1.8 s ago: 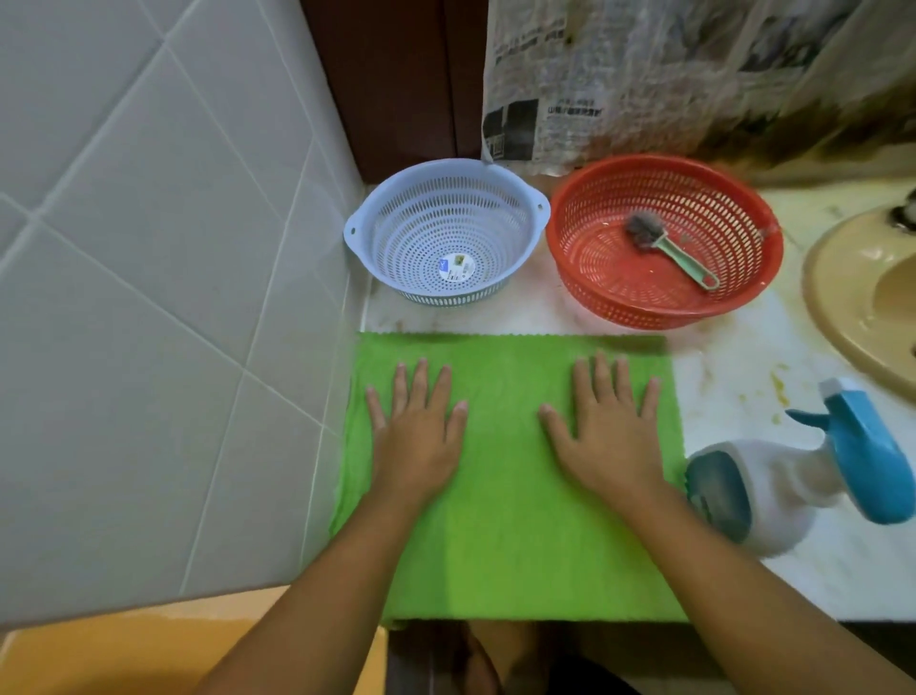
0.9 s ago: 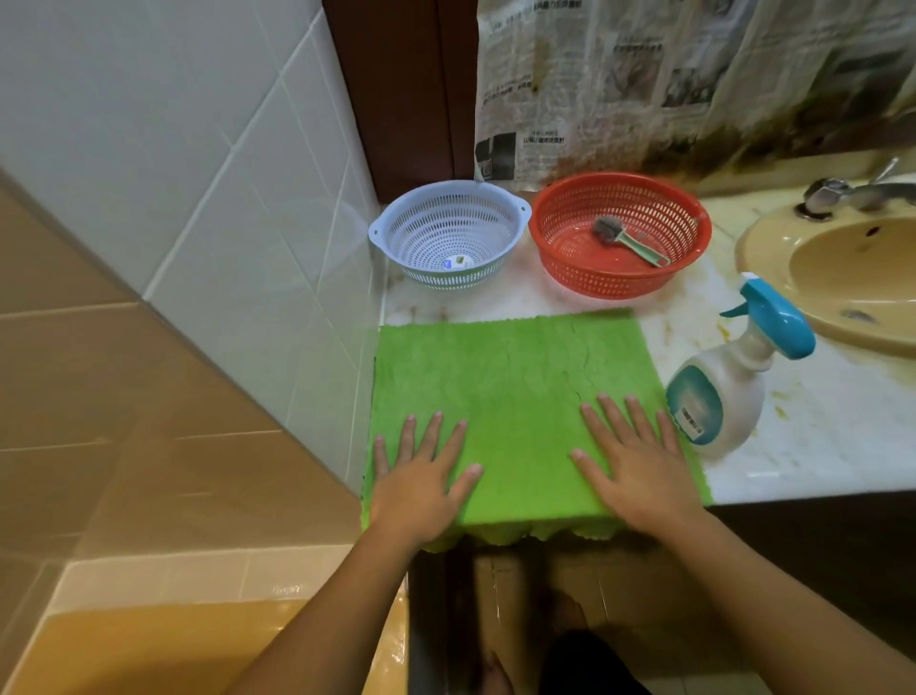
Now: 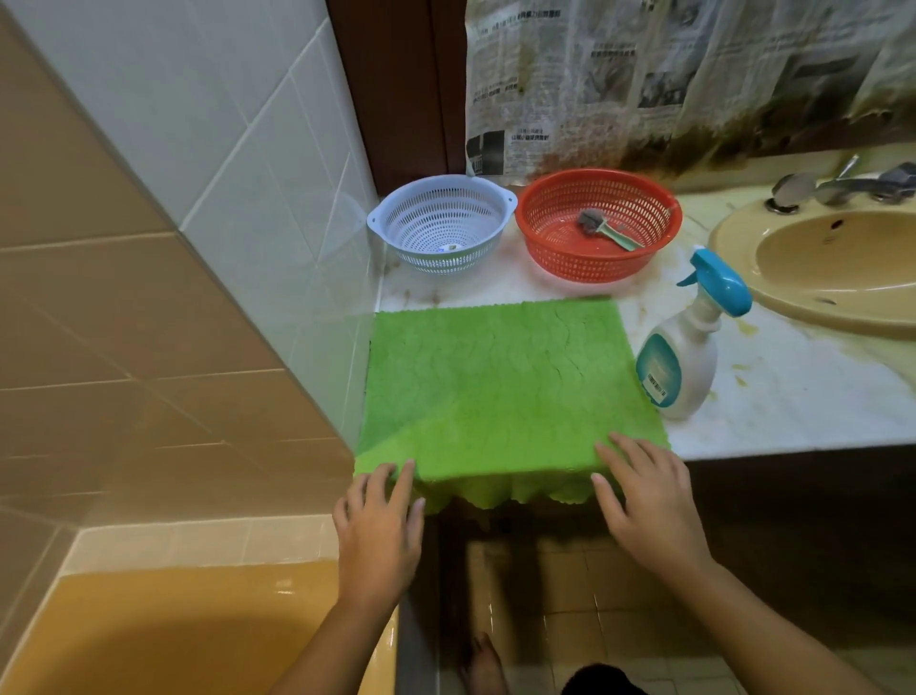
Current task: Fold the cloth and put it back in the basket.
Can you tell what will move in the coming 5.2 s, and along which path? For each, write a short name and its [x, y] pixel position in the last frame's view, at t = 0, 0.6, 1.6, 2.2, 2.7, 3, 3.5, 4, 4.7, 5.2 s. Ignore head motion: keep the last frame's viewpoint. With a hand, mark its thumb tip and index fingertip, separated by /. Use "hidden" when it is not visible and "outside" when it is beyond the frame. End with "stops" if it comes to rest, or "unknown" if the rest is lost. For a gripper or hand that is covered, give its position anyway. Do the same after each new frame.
green cloth: [504, 394] [515, 404] [530, 443] [516, 390] [499, 363] [497, 359] [497, 356] [498, 360] [495, 355] [500, 363]
left hand: [415, 503]/[407, 472] [398, 488]/[366, 481] [397, 546]/[407, 502] [373, 389]/[378, 398] [382, 324]/[389, 321] [379, 313]/[385, 310] [377, 312]/[380, 311] [402, 314]/[400, 295] [455, 337]/[451, 320] [462, 353]/[433, 324]
right hand: [600, 479]/[602, 451] [638, 476]/[640, 467] [655, 548]/[639, 511] [619, 369]/[617, 368] [606, 289]/[608, 297] [607, 292]/[607, 295] [617, 294]/[617, 296] [597, 303]/[607, 290] [520, 331]/[539, 304] [526, 348]/[557, 318]

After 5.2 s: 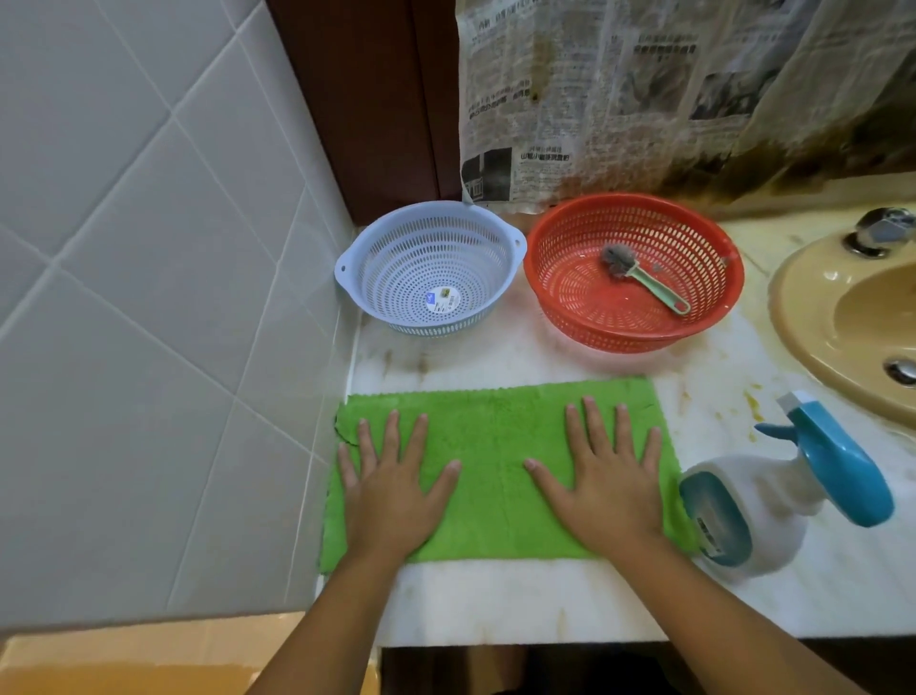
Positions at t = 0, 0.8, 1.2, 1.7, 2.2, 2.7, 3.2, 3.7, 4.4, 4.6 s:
green cloth: [501, 473] [536, 507] [541, 505] [534, 495] [541, 497] [535, 508] [525, 510] [520, 528] [521, 543] [528, 540]
left hand: [452, 461]/[417, 411] [424, 520]/[378, 478] [422, 521]/[377, 471] [395, 511]/[372, 474] [396, 513]/[364, 472] [448, 483]/[442, 440] [489, 509]/[474, 453] [476, 540]/[462, 476] [478, 562]/[460, 495] [545, 544]/[534, 488]
right hand: [534, 459]/[575, 406] [536, 520]/[518, 465] [460, 514]/[431, 459] [380, 440]/[390, 424] [395, 418]/[396, 420] [472, 478]/[483, 428] [545, 493]/[565, 435] [570, 513]/[603, 456] [588, 531]/[620, 484] [626, 564]/[650, 530]

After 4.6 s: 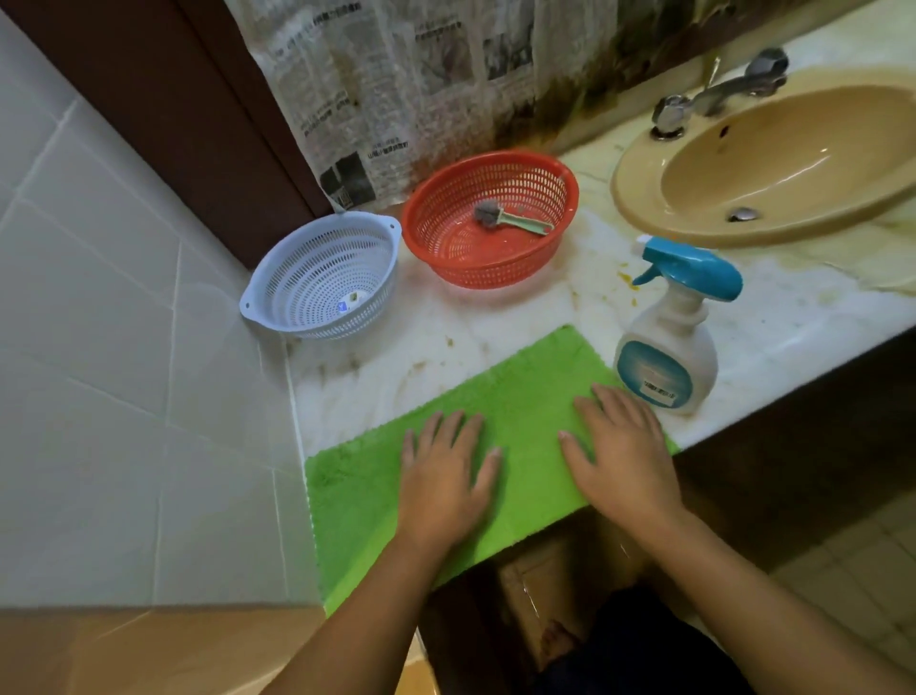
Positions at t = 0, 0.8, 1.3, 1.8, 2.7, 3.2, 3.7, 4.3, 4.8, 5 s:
green cloth: [487, 456] [487, 474] [434, 488] [427, 497] [403, 515] [391, 508] [456, 472] [478, 446] stops
left hand: [497, 448]/[478, 414] [558, 381]/[568, 372] [422, 458]/[414, 427] [466, 512]/[439, 518] [315, 602]/[320, 608] [361, 514]/[359, 478] [432, 460]/[414, 440] [471, 454]/[438, 415] [455, 555]/[466, 512] [475, 555]/[468, 522]
right hand: [568, 436]/[582, 405] [593, 434]/[590, 412] [458, 471]/[445, 457] [427, 434]/[396, 435] [321, 468]/[297, 461] [400, 493]/[396, 455] [460, 459]/[454, 415] [485, 443]/[479, 391] [562, 513]/[539, 469] [558, 483]/[550, 468]

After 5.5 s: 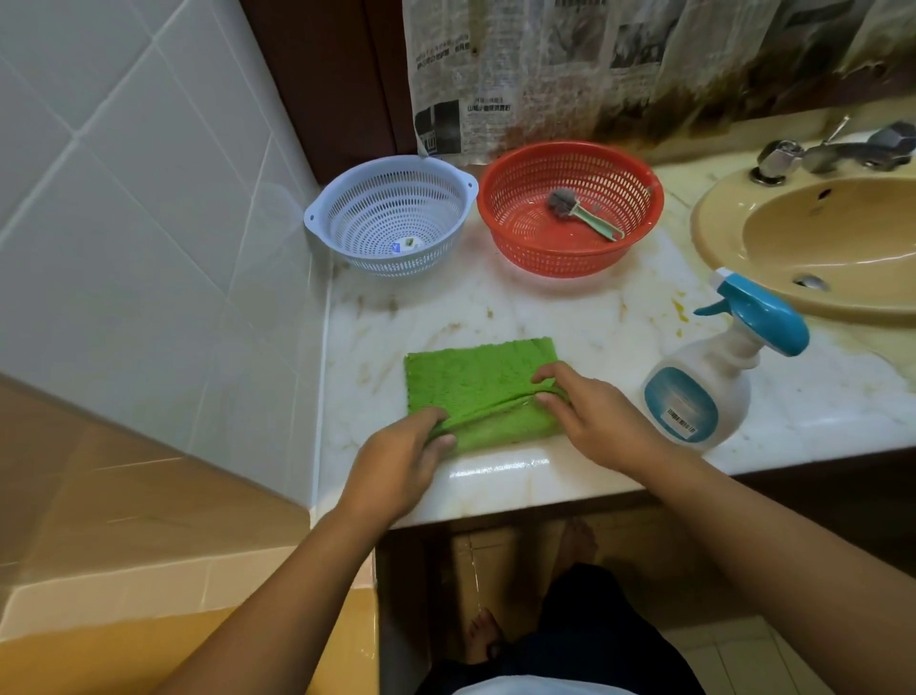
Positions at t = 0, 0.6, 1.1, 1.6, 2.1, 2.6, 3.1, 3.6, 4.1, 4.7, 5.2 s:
green cloth: [484, 394] [489, 382] [483, 374] [479, 365] [454, 416] [448, 410] [478, 323] [486, 389] [490, 442] [492, 426] [503, 441]
left hand: [449, 435]/[442, 416] [431, 347]/[426, 359] [504, 390]/[505, 356] [465, 372]/[468, 342] [414, 362]/[436, 351] [407, 338]/[422, 325] [461, 270]/[461, 260] [455, 451]/[471, 435] [460, 456]/[464, 429] [455, 380]/[436, 386] [494, 432]/[491, 414]
right hand: [537, 400]/[534, 383] [529, 335]/[538, 341] [523, 341]/[530, 318] [512, 341]/[509, 307] [486, 356]/[491, 352] [474, 368]/[468, 320] [495, 274]/[502, 263] [504, 454]/[507, 439] [513, 457]/[506, 437] [509, 383]/[509, 384] [515, 432]/[510, 405]

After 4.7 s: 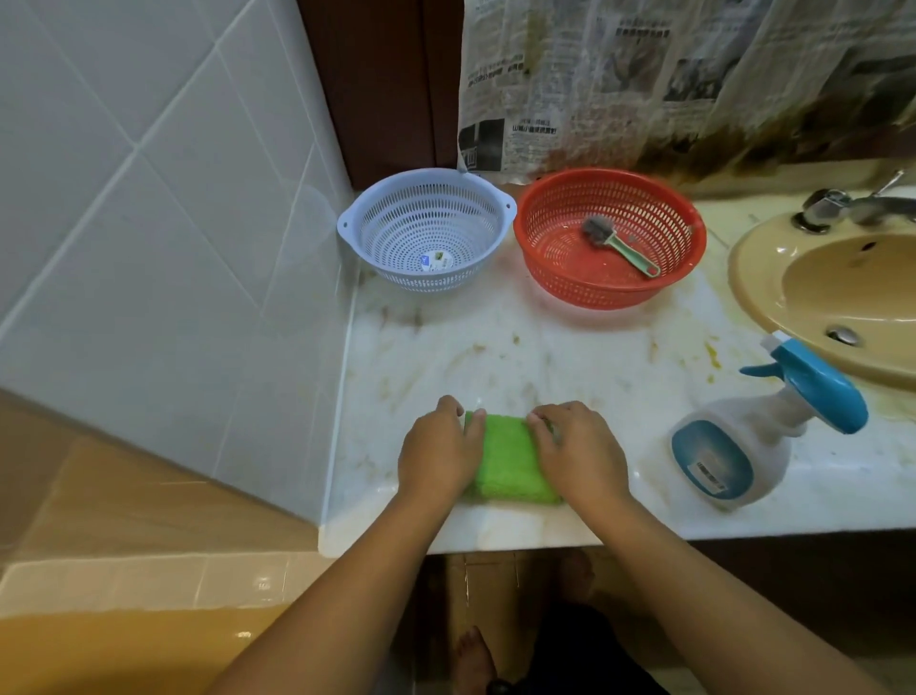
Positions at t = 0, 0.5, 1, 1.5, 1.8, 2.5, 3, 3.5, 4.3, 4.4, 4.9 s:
green cloth: [511, 457] [525, 478] [564, 488] [567, 483] [581, 478] [624, 476] [657, 483] stops
white spray bottle with teal trigger: [750, 434] [750, 434] [750, 434] [750, 434] [750, 434] [770, 442] [788, 455] stops
left hand: [479, 408]/[457, 410] [518, 470]/[516, 451] [539, 451]/[526, 425] [595, 515]/[598, 470] [624, 509]/[610, 462] [682, 501]/[654, 444] [718, 513]/[691, 453] [722, 537]/[699, 490] [466, 363]/[467, 333] [440, 330]/[441, 302] [415, 284]/[418, 275]
right hand: [533, 416]/[531, 416] [538, 472]/[535, 442] [593, 448]/[589, 435] [661, 514]/[664, 470] [756, 532]/[751, 499] [754, 462]/[767, 408] [800, 489]/[808, 417] [840, 584]/[839, 530] [503, 376]/[489, 344] [477, 333]/[467, 306] [445, 272]/[454, 277]

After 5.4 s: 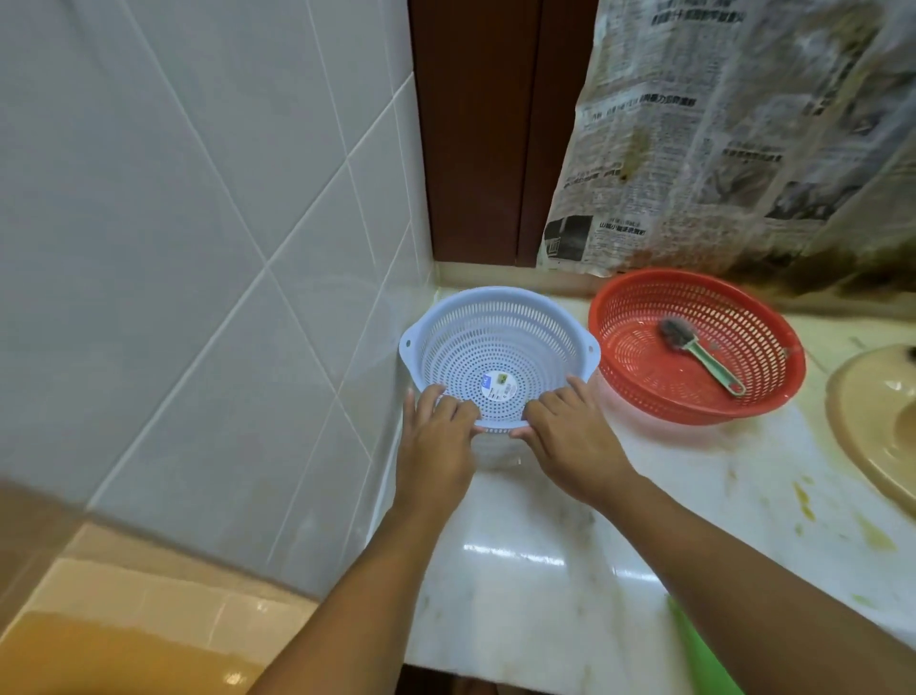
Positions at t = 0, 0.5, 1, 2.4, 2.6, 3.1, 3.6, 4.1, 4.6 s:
green cloth: [704, 659] [704, 659] [704, 659] [730, 645] [737, 642] outside outside outside [442, 624]
light blue plastic basket: [499, 358] [484, 518] [470, 614] [479, 642] stops
left hand: [468, 425]/[470, 422] [443, 630]/[447, 626] outside [742, 656]/[690, 609] [775, 663]/[732, 643] outside outside outside [396, 662]/[399, 626]
right hand: [514, 421]/[540, 426] [514, 627]/[544, 603] outside outside outside outside outside outside [468, 646]/[469, 590]

